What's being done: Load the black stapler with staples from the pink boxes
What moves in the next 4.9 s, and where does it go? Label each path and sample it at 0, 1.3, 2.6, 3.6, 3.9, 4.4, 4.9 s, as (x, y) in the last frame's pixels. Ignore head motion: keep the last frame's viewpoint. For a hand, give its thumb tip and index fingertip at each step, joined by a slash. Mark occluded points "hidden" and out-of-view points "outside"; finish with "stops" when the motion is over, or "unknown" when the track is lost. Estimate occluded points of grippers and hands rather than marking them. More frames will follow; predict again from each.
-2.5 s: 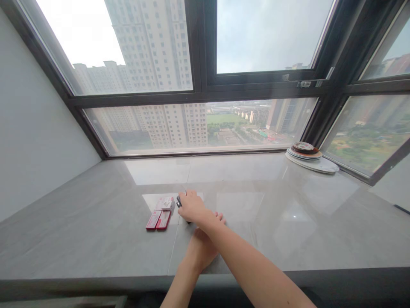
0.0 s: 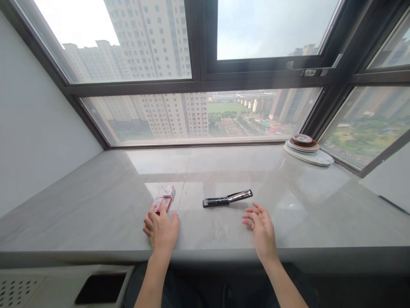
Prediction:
black stapler: (227, 200) (227, 200) (228, 202) (227, 202) (227, 203) (227, 202) (214, 202)
pink staple box: (154, 208) (213, 220) (219, 222) stops
left hand: (173, 213)/(166, 205) (216, 227)/(217, 211) (214, 212)/(210, 205) (213, 212)/(210, 205) (213, 211)/(211, 205) (213, 210)/(211, 203) (210, 206)/(211, 201)
right hand: (254, 214)/(254, 206) (220, 218)/(218, 221) (217, 207)/(215, 207) (219, 204)/(219, 205) (216, 211)/(215, 208) (235, 193)/(234, 190) (217, 204)/(216, 202)

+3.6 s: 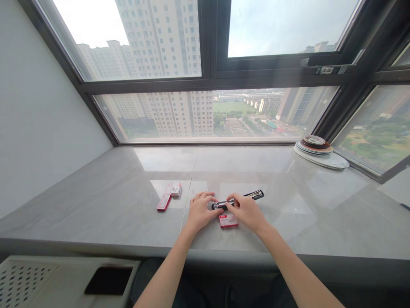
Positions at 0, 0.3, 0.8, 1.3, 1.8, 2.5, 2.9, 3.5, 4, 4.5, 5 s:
black stapler: (236, 201) (236, 202) (236, 201) (223, 201) (244, 205) (232, 211) stops
pink staple box: (228, 221) (228, 221) (228, 221) (228, 221) (215, 217) (225, 225) stops
pink staple box: (164, 203) (164, 203) (164, 203) (164, 203) (164, 203) (164, 203) (184, 216) (225, 222) stops
pink staple box: (168, 191) (168, 191) (168, 191) (168, 191) (168, 191) (168, 191) (168, 191) (168, 191) (168, 191) (199, 217) (225, 215)
left hand: (222, 211)/(218, 204) (222, 210)/(219, 203) (221, 208)/(219, 201) (218, 205)/(219, 199) (213, 226)/(228, 210) (196, 201)/(189, 189) (188, 218)/(185, 205) (233, 234)/(233, 214) (167, 194)/(173, 183) (199, 226)/(200, 209) (233, 236)/(230, 205)
right hand: (228, 203)/(228, 204) (225, 210)/(224, 206) (245, 192)/(244, 189) (226, 203)/(225, 201) (242, 200)/(241, 203) (232, 206)/(232, 204) (232, 207)/(233, 203) (231, 207)/(232, 204) (232, 206)/(233, 204) (232, 206)/(233, 204) (237, 206)/(234, 205)

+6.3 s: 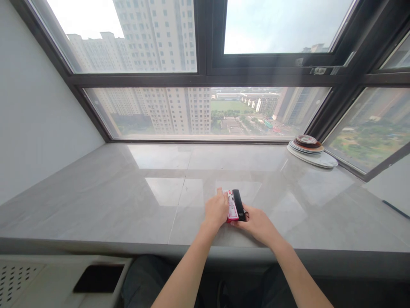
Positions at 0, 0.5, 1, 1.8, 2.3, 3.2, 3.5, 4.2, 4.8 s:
black stapler: (238, 205) (282, 197) (282, 199) (282, 199) (282, 199) (282, 199) (282, 199) (282, 198) (224, 198)
pink staple box: (232, 211) (277, 203) (274, 202) (274, 202) (274, 202) (274, 202) (274, 202) (274, 203) (210, 203)
small white printed box: (229, 197) (269, 189) (267, 190) (267, 190) (267, 190) (267, 190) (267, 190) (266, 191) (216, 193)
left hand: (227, 194)/(223, 191) (273, 186)/(267, 189) (220, 201)/(220, 195) (213, 215)/(209, 198) (213, 215)/(209, 198) (214, 217)/(210, 200) (214, 216)/(210, 200) (212, 215)/(209, 201) (216, 202)/(206, 190)
right hand: (234, 223)/(233, 211) (277, 213)/(277, 206) (265, 215)/(260, 207) unknown

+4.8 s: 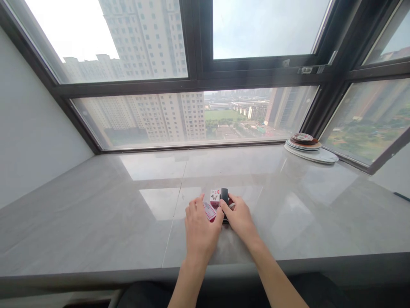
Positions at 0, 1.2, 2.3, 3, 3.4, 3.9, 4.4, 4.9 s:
black stapler: (225, 204) (243, 213) (220, 212) (233, 210) stops
pink staple box: (287, 215) (287, 215) (287, 215) (222, 230) (218, 231) (227, 230) (222, 232) (219, 231)
pink staple box: (209, 210) (169, 214) (167, 222) stops
left hand: (216, 209)/(204, 195) (175, 212)/(168, 212) (226, 241)/(224, 219) (214, 241)/(214, 228) (215, 242)/(215, 228) (210, 242)/(212, 227) (209, 240)/(214, 222) (209, 239)/(213, 222)
right hand: (223, 200)/(223, 197) (240, 207)/(240, 202) (216, 214)/(213, 204) (240, 218)/(240, 230) (225, 225)/(229, 231) (237, 223)/(243, 227) (213, 212)/(214, 212) (215, 211)/(216, 215)

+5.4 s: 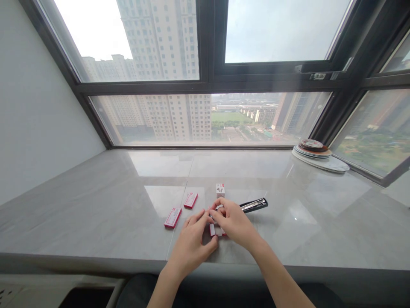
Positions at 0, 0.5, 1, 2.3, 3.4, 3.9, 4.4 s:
black stapler: (243, 208) (243, 208) (243, 208) (226, 209) (233, 208) (180, 211) (174, 206)
pink staple box: (220, 230) (228, 227) (226, 228) (187, 217) hidden hidden hidden
pink staple box: (190, 200) (190, 200) (190, 200) (190, 200) (209, 196) hidden hidden
left hand: (214, 237)/(218, 219) (208, 221)/(209, 229) (225, 226)/(224, 218) (191, 218)/(184, 211) (222, 210)/(223, 196) (172, 213)/(177, 201) (163, 207)/(170, 196)
right hand: (213, 212)/(213, 214) (244, 223)/(248, 233) (266, 220)/(269, 219) (227, 211)/(229, 208) (234, 203)/(231, 205) (179, 211)/(177, 206) (174, 204)/(174, 203)

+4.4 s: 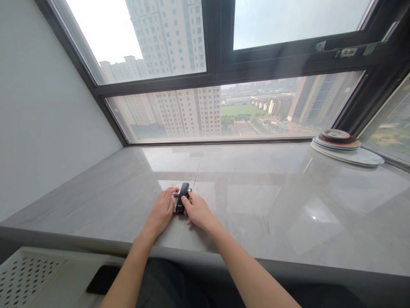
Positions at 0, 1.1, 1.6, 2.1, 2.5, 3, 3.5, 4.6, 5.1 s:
left hand: (173, 199)/(180, 189) (222, 215)/(225, 206) unknown
right hand: (183, 197)/(183, 196) (247, 221)/(248, 202) unknown

